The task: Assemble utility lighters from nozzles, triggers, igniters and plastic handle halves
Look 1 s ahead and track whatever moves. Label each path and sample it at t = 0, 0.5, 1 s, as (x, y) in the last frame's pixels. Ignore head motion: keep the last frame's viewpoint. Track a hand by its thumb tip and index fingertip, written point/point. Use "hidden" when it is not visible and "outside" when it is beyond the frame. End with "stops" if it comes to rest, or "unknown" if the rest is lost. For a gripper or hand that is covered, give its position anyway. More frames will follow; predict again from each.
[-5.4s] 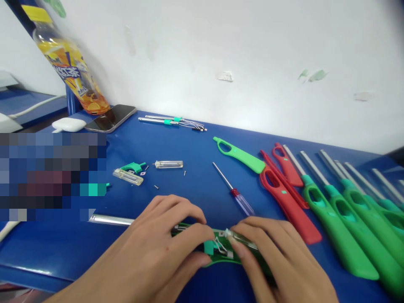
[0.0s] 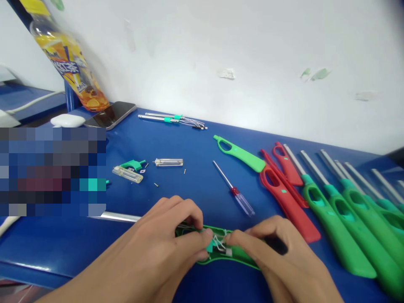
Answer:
right hand: (242, 246)/(225, 238) (236, 246)/(218, 240) (249, 236)/(234, 219)

